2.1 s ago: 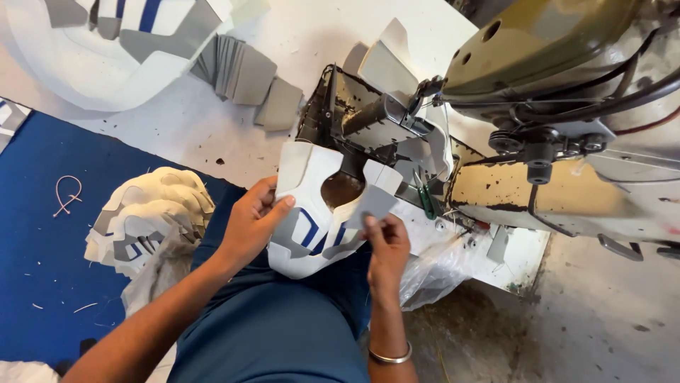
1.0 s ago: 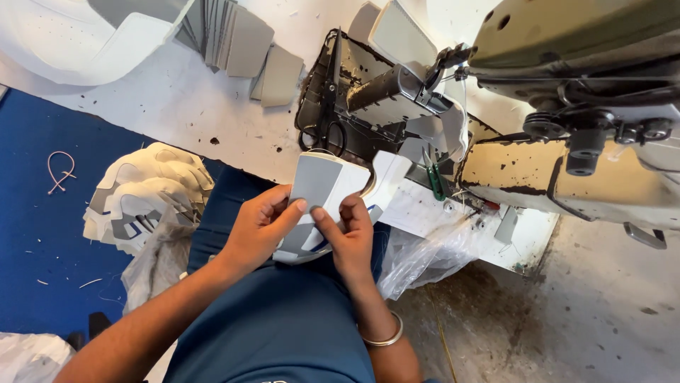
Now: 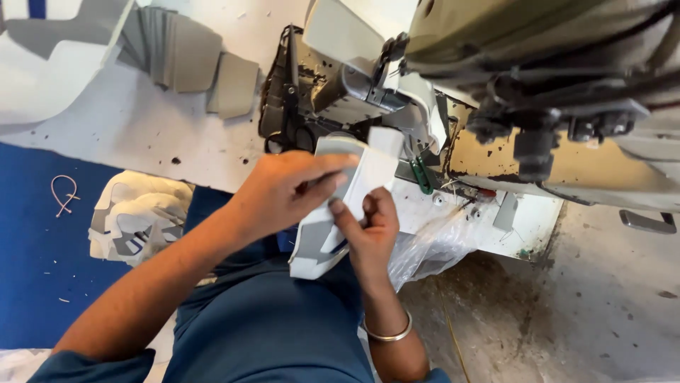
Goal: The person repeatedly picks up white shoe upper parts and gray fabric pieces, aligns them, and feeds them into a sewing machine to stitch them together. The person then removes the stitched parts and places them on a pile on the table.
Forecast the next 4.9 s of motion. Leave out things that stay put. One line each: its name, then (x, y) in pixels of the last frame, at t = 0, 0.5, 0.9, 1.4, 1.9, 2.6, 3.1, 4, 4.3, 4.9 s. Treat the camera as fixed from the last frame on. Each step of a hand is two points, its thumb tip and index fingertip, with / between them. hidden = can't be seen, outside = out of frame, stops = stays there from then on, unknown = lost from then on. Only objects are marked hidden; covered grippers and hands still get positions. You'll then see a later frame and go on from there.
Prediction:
white shoe upper with blue stripes: (342, 204) (347, 160) (356, 136) (363, 125) (385, 104) (390, 40) stops
white shoe upper with gray panels: (367, 48) (367, 48) (367, 48) (367, 48) (367, 48) (367, 48) outside hidden hidden hidden
gray fabric piece: (334, 165) (347, 93) (350, 71) (358, 64) (341, 46) (350, 20) stops
black scissors: (287, 109) (287, 109) (287, 109) (287, 109) (287, 109) (283, 116) (281, 121) (282, 99) (280, 85) (270, 101)
left hand: (338, 182)/(351, 158) (355, 115)/(369, 91) (348, 111)/(360, 76) (364, 71)/(393, 36) (361, 90)/(369, 43) (336, 78)/(333, 28) outside unknown
right hand: (336, 203)/(355, 185) (353, 146)/(366, 124) (361, 142)/(398, 118) (378, 116)/(396, 93) (414, 104)/(431, 77) (411, 133)/(425, 129) (282, 157)/(299, 148) (273, 127)/(278, 139) (277, 131)/(294, 127) (281, 158)/(299, 138)

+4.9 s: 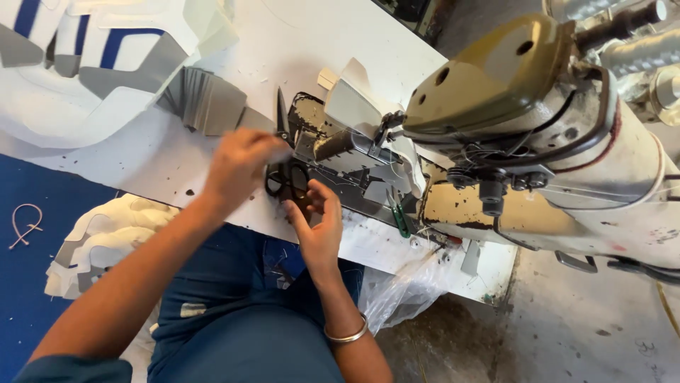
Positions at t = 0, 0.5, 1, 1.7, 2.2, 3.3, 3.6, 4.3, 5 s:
white shoe upper with blue stripes: hidden (41, 20) (169, 138) (307, 251) (309, 249) (319, 260) (330, 263) (359, 206) (361, 183)
gray fabric piece: (278, 157) (321, 252) (361, 240) (317, 232) (294, 221) (299, 244) (314, 241) (359, 162) (361, 135)
left hand: (267, 160)/(283, 148) (80, 23)/outside (111, 147)/(103, 121) (276, 243)/(287, 223) (278, 247)/(289, 231) (296, 250)/(294, 220) (309, 258)/(325, 237) (361, 175)/(376, 156) (361, 160)/(371, 130)
right hand: (291, 203)/(306, 188) (316, 254)/(318, 254) (359, 249)/(354, 244) (328, 247)/(330, 237) (299, 243)/(303, 231) (308, 272)/(313, 257) (317, 275)/(324, 263) (363, 199)/(369, 180) (366, 190)/(388, 170)

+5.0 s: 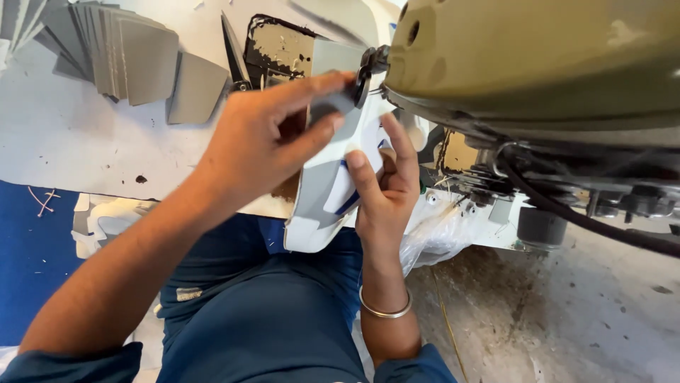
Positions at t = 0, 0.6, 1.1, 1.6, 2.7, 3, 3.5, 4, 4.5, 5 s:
white shoe upper with blue stripes: (340, 21) (340, 21) (340, 21) outside hidden hidden hidden hidden hidden hidden
white shoe upper with blue stripes: (338, 160) (381, 132) (369, 58) (368, 49) stops
white shoe upper with blue stripes: hidden hidden hidden hidden hidden hidden hidden outside (153, 196) (293, 227)
gray fabric piece: (331, 15) hidden hidden (259, 18) hidden hidden hidden hidden hidden hidden
gray fabric piece: (334, 80) (339, 61) (318, 38) (333, 33) stops
gray fabric piece: hidden hidden hidden hidden hidden (185, 47) (273, 197) (327, 235) (376, 202) (325, 211)
black scissors: (239, 80) (239, 80) (239, 80) (262, 115) (273, 107) (259, 100) stops
left hand: (336, 123)/(346, 71) (357, 109)/(371, 47) (350, 78)/(335, 8) outside unknown
right hand: (354, 158)/(387, 121) (403, 116)/(420, 86) (413, 88)/(434, 58) (255, 150)/(281, 136) (255, 142)/(274, 153) (260, 149)/(277, 136) (251, 189)/(262, 164) (322, 226)/(319, 220) (376, 216)/(374, 208) (337, 226)/(339, 216)

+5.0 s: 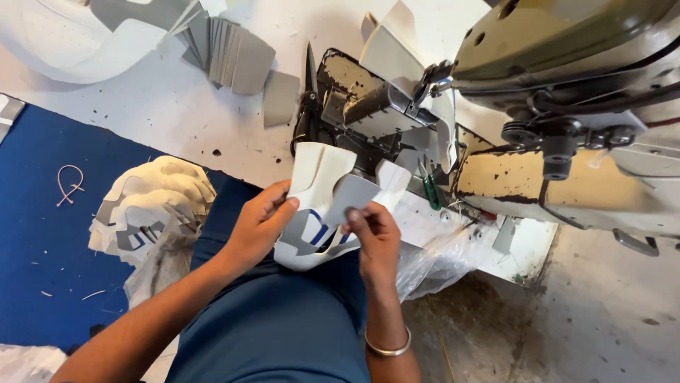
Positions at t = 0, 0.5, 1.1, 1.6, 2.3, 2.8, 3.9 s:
white shoe upper with blue stripes: (324, 207) (327, 212) (331, 218) (348, 235) (383, 184) (387, 159) (419, 123)
gray fabric piece: (351, 200) (314, 180) (308, 196) (331, 219) (380, 150) (390, 113) (394, 76)
left hand: (295, 204)/(304, 185) (293, 207)/(310, 194) (300, 216)/(309, 204) (328, 226)/(338, 199) (378, 163)/(395, 139) (389, 131)/(404, 112) (404, 110)/(416, 73)
right hand: (359, 213)/(361, 207) (320, 202)/(323, 190) (316, 226)/(325, 214) (335, 245)/(349, 225) (376, 189)/(398, 166) (387, 160)/(409, 141) (431, 122)/(440, 108)

